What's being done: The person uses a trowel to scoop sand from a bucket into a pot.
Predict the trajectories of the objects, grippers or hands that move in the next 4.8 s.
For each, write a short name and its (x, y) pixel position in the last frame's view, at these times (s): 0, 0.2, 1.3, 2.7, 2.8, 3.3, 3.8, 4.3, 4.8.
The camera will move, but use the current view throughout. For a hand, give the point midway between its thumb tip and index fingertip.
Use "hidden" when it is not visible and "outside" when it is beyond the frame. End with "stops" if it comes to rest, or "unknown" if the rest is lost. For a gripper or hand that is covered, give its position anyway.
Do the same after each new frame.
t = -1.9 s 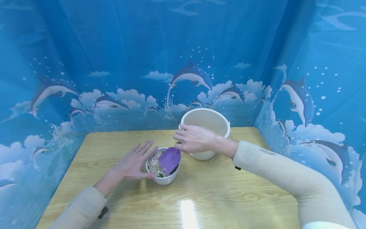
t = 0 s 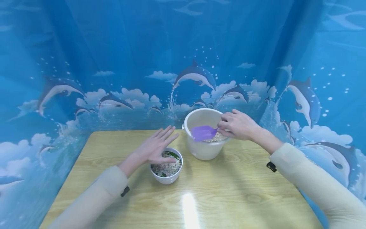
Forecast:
purple plastic trowel: (206, 133) (209, 131) (214, 125) (216, 126) (216, 127) (217, 128) (218, 130) (217, 131) (215, 133)
left hand: (177, 146) (179, 144) (188, 137) unknown
right hand: (219, 131) (222, 129) (226, 124) (224, 123) (224, 123) (224, 124) (224, 123) (223, 126) (221, 127)

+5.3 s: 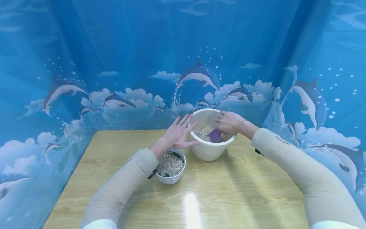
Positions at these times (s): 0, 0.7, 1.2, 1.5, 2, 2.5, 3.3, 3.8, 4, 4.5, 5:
purple plastic trowel: (216, 135) (212, 137) (211, 137) (209, 138) (209, 138) (208, 137) (206, 134) (206, 132) (206, 131) (207, 130) (209, 129)
right hand: (220, 131) (215, 134) (215, 135) (212, 135) (213, 136) (212, 136) (213, 133) (213, 131) (214, 130) (216, 129) (219, 129)

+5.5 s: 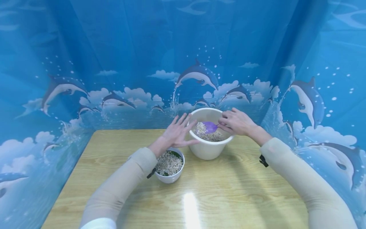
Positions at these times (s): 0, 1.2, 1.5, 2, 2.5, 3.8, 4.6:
purple plastic trowel: (209, 127) (210, 126) (210, 127) (209, 127) (208, 127) (205, 128) (199, 132)
right hand: (219, 127) (221, 127) (220, 126) (220, 126) (219, 126) (216, 127) (210, 130)

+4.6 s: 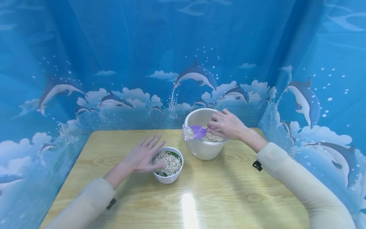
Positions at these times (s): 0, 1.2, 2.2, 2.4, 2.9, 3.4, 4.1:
purple plastic trowel: (197, 132) (187, 140) (184, 146) stops
left hand: (165, 152) (160, 158) stops
right hand: (208, 130) (198, 137) (193, 141) (193, 141) (191, 142) stops

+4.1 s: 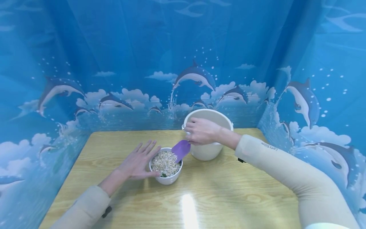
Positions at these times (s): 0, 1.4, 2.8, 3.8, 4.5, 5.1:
purple plastic trowel: (182, 149) (190, 140) (211, 126) stops
right hand: (188, 141) (200, 133) (223, 124) (223, 125) (218, 126) (218, 124)

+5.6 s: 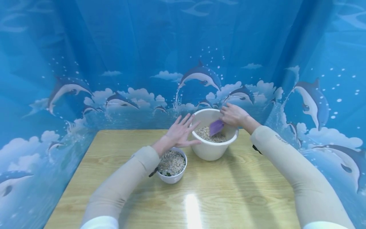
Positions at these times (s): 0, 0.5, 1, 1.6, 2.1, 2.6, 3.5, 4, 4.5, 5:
purple plastic trowel: (218, 126) (217, 128) (215, 129) (213, 131) (212, 131) (210, 132) (207, 133) stops
right hand: (224, 122) (223, 124) (221, 125) (218, 126) (216, 128) (215, 129) (212, 131) (213, 131) (214, 130) (216, 129)

